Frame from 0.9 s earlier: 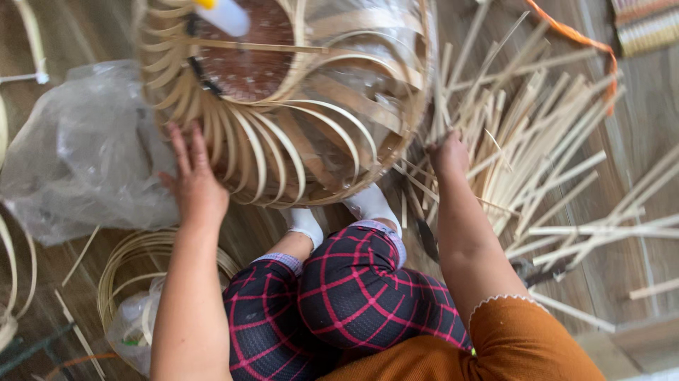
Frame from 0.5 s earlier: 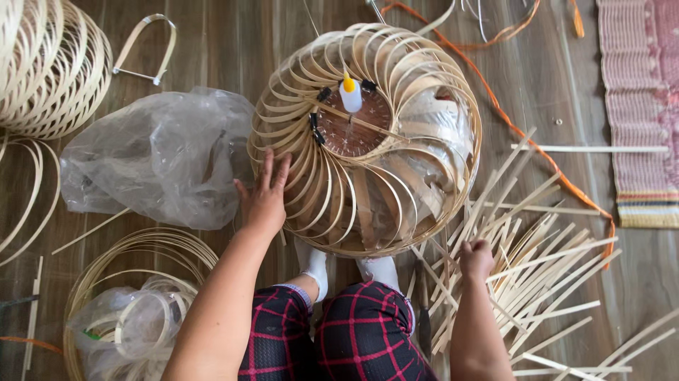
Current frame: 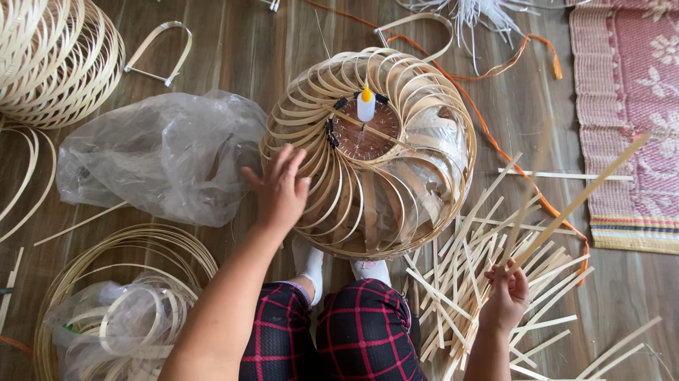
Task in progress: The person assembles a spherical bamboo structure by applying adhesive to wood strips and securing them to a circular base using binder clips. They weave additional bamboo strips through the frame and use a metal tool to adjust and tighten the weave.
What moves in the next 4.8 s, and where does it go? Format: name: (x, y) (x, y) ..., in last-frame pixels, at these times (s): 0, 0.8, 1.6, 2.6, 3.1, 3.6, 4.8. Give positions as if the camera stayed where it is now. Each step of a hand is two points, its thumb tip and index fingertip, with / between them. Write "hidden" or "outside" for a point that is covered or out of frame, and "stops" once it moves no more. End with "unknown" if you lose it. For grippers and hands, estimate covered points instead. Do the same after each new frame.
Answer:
pair of flat bamboo strips: (552, 217) (414, 226) (383, 225) (414, 213) (412, 211) (408, 209) (404, 208)
left hand: (307, 178)/(304, 152) (350, 193)/(357, 188) (365, 191)/(373, 186) (361, 206)/(361, 176) (376, 221)/(380, 189) (379, 219)/(379, 182) (383, 215)/(380, 178)
right hand: (501, 270)/(506, 261) (446, 277)/(444, 263) (404, 272)/(410, 258) (417, 223)/(423, 216) (410, 214)/(415, 207) (408, 213)/(411, 205) (404, 202)/(399, 191)

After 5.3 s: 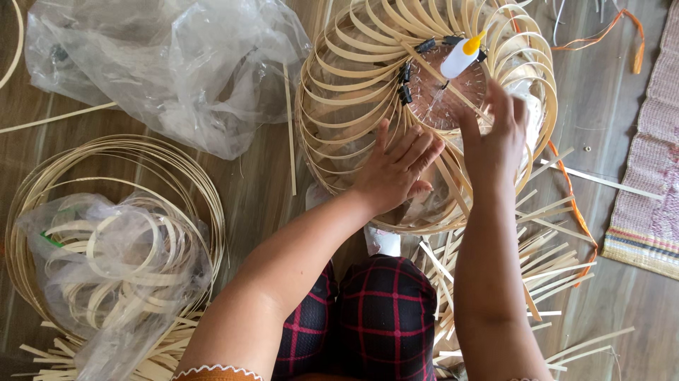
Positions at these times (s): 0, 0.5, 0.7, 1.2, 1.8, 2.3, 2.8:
pair of flat bamboo strips: (457, 194) (458, 188) (465, 204) (456, 187) (450, 178) (451, 176) (447, 172)
white glue bottle with yellow nozzle: (459, 58) (495, 73) (492, 132) (474, 158) (469, 151) (468, 149) (459, 145)
right hand: (459, 111)/(490, 85) (480, 74)/(503, 73) (480, 138)/(497, 124) (460, 163)/(483, 150) (453, 154)/(476, 145) (453, 152)/(476, 143) (444, 147)/(469, 140)

